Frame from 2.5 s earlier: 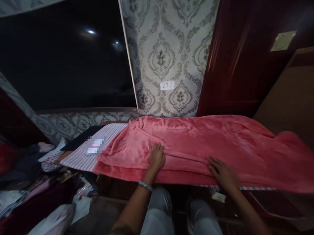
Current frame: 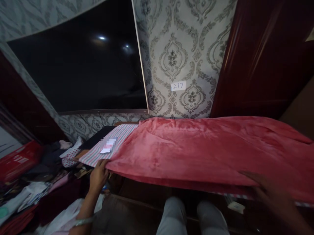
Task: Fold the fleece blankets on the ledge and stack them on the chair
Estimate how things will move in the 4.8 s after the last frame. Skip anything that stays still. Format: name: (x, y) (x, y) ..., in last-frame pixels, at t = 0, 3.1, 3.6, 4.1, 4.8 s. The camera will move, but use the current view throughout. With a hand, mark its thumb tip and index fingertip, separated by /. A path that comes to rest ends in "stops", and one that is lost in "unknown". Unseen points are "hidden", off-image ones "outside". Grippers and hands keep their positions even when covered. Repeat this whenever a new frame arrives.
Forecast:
pink fleece blanket: (209, 153) (196, 141) (199, 145) (185, 140) (202, 140)
left hand: (106, 167)/(110, 160) (136, 120)/(135, 119) (138, 121)/(138, 122) (169, 130)/(170, 126) (210, 141)/(210, 135)
right hand: (252, 181)/(240, 173) (195, 145)/(192, 147) (195, 144)/(192, 147) (193, 144)/(189, 143) outside

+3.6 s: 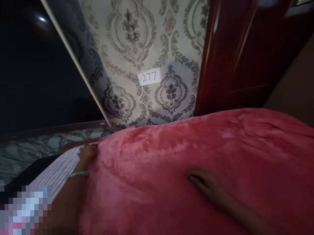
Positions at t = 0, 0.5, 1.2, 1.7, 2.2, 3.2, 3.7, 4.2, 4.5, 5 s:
pink fleece blanket: (196, 170) (174, 163) (197, 160) (202, 156) (198, 154) (195, 163) (203, 169) (198, 159) (198, 157) (198, 156)
left hand: (98, 145)/(98, 145) (148, 150)/(149, 141) (209, 160)/(205, 148) (208, 160)/(204, 148) (208, 162)/(203, 150) (210, 161)/(206, 149) (209, 161)/(205, 150) (210, 163)/(206, 150) (211, 163)/(206, 151) (208, 162)/(204, 150)
right hand: (192, 176)/(187, 180) (188, 172)/(182, 171) outside outside (307, 115)/(313, 106) unknown

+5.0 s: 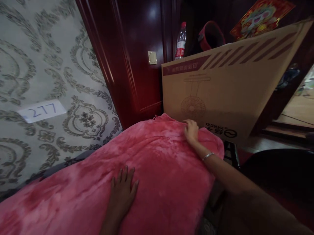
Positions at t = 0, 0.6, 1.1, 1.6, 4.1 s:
pink fleece blanket: (125, 183) (126, 180) (125, 179) (129, 176) (128, 187)
left hand: (134, 183)/(132, 171) (133, 182)/(132, 170) (133, 181)/(132, 170) (133, 184)/(132, 172) (141, 189)/(134, 174)
right hand: (185, 129)/(182, 125) (215, 132)/(213, 131) (196, 124)/(191, 121) (187, 127)/(187, 127) (135, 136)/(135, 132)

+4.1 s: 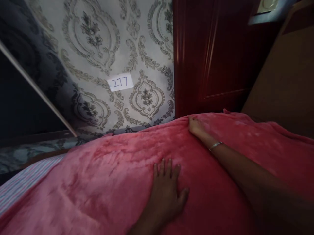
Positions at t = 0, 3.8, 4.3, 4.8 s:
pink fleece blanket: (169, 173) hidden (151, 224) outside

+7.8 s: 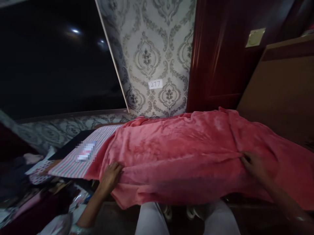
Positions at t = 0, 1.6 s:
pink fleece blanket: (182, 157) (175, 138)
left hand: (121, 169)/(123, 171) (104, 100)/(103, 100)
right hand: (239, 155)/(238, 156) (246, 77)/(251, 78)

